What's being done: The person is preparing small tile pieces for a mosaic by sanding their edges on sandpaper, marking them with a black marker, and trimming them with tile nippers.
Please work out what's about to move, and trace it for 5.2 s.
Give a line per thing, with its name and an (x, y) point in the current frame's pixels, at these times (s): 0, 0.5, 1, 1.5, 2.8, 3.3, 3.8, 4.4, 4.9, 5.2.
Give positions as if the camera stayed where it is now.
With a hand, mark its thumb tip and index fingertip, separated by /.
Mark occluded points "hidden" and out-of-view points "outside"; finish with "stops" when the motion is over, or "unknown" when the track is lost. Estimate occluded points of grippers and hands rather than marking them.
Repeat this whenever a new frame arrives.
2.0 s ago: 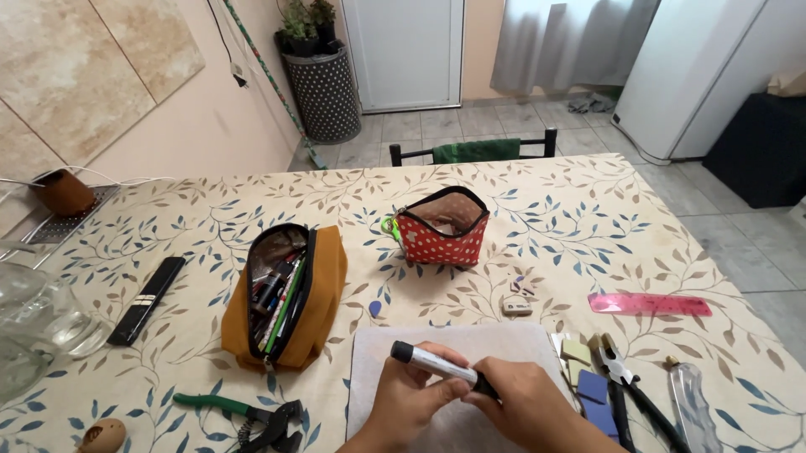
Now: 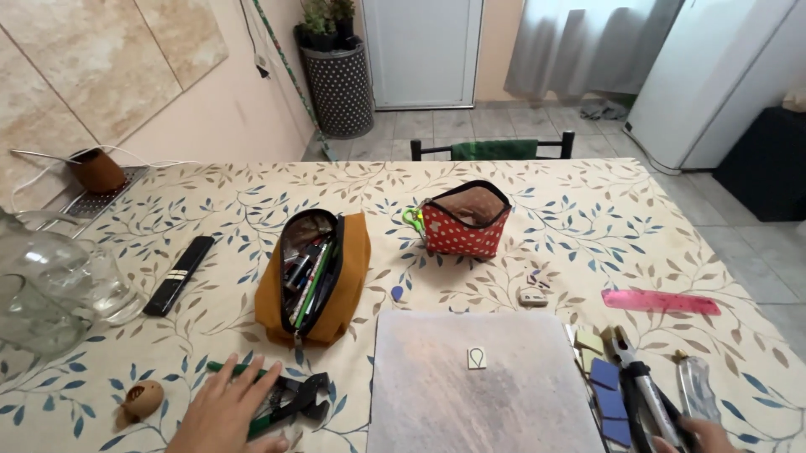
green-handled tile nippers: (273, 400) (270, 401) (227, 369) (239, 367) (420, 386) (421, 385) (422, 384) (412, 386) (409, 370) (406, 369)
left hand: (295, 438)/(282, 362) (283, 423)/(279, 378) (215, 390)/(220, 352) (238, 423)/(256, 358) (397, 419)/(399, 409) (392, 416)/(396, 410) (392, 417)/(397, 410) (393, 416)/(394, 408) (395, 408)/(395, 393) (389, 407)/(401, 383)
right hand: (651, 438)/(684, 420) (479, 376)/(477, 332) (475, 375)/(471, 351) (483, 364)/(478, 333) (479, 388)/(477, 359) (479, 386)/(482, 363) (480, 387)/(481, 361) (475, 383)/(466, 349) (475, 376)/(467, 346) (478, 372)/(464, 346)

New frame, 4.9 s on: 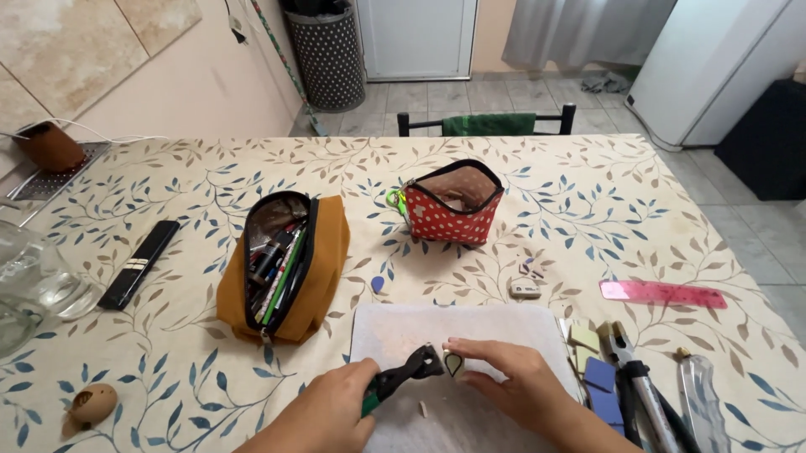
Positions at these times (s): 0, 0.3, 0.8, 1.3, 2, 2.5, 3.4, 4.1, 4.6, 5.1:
small pale yellow tile with a black teardrop outline: (453, 364) (456, 362) (451, 373) stops
left hand: (372, 415)/(373, 398) (364, 416)/(380, 388) (362, 417)/(379, 399) (359, 414)/(371, 404) (359, 421)/(380, 391) (353, 420)/(373, 401) (359, 418)/(370, 409) stops
right hand: (461, 380)/(452, 348) (465, 375)/(450, 348) (464, 384)/(443, 354) (463, 387)/(445, 355) (468, 381)/(444, 360) (468, 383)/(440, 363) (461, 387)/(447, 371) (475, 368)/(445, 357) (472, 370)/(443, 360) (471, 376)/(440, 358)

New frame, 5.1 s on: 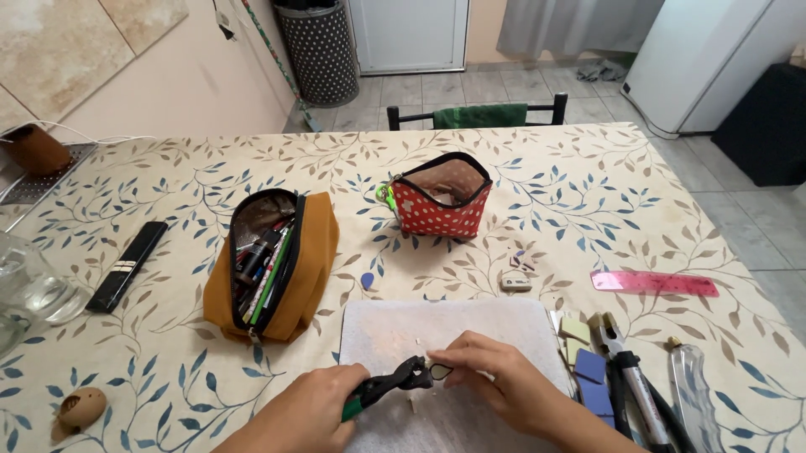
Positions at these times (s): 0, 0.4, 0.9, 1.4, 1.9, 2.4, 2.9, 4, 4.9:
left hand: (352, 416)/(363, 404) (349, 418)/(355, 408) (350, 427)/(370, 388) (348, 421)/(368, 402) (356, 421)/(376, 403) (362, 426)/(379, 405) (354, 424)/(372, 408) (358, 433)/(377, 394) (359, 420)/(374, 409)
right hand: (459, 372)/(427, 354) (453, 376)/(442, 361) (455, 376)/(437, 365) (455, 377)/(431, 365) (448, 385)/(439, 357) (448, 387)/(438, 357) (447, 388)/(442, 358) (450, 382)/(432, 352) (450, 385)/(429, 355)

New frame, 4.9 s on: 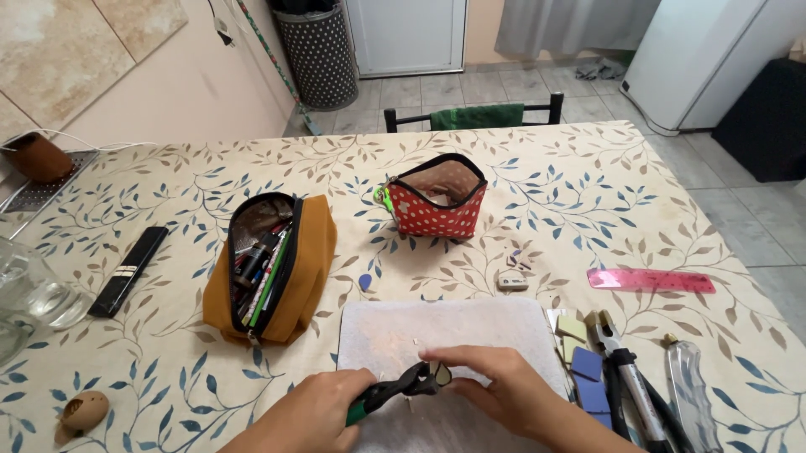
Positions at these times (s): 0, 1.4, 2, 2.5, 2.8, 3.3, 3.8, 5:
green-handled tile nippers: (374, 396) (370, 394) (371, 392) (373, 393) (369, 382) (322, 395) (298, 387) (271, 392)
small pale yellow tile with a black teardrop outline: (442, 375) (437, 380) (437, 375) (440, 375) (443, 365) (447, 362) (445, 356) hidden
left hand: (358, 419)/(373, 408) (355, 420)/(371, 402) (358, 417)/(373, 405) (358, 421)/(371, 408) (359, 417)/(366, 388) (344, 430)/(334, 368) (325, 412)/(307, 360) (359, 363)/(344, 353)
right hand: (447, 383)/(426, 354) (449, 381)/(424, 365) (451, 379)/(427, 359) (445, 384)/(435, 361) (450, 375)/(440, 355) (448, 379)/(442, 353) (460, 359)/(434, 345) (553, 315)/(556, 336)

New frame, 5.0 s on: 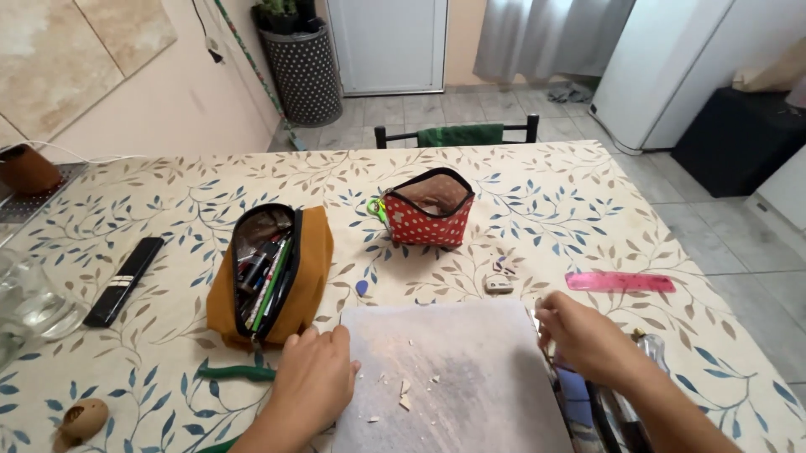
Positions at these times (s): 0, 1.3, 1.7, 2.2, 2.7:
white sandpaper sheet: (446, 386) (450, 387) (461, 379) (531, 352) (583, 226)
left hand: (357, 363)/(342, 354) (368, 363)/(338, 346) (358, 335)/(351, 337) (413, 287)/(417, 285) (487, 170)/(496, 161)
right hand: (535, 311)/(538, 330) (536, 342)/(538, 369) (549, 334)/(552, 360) (618, 312)/(617, 331) (684, 217)/(669, 241)

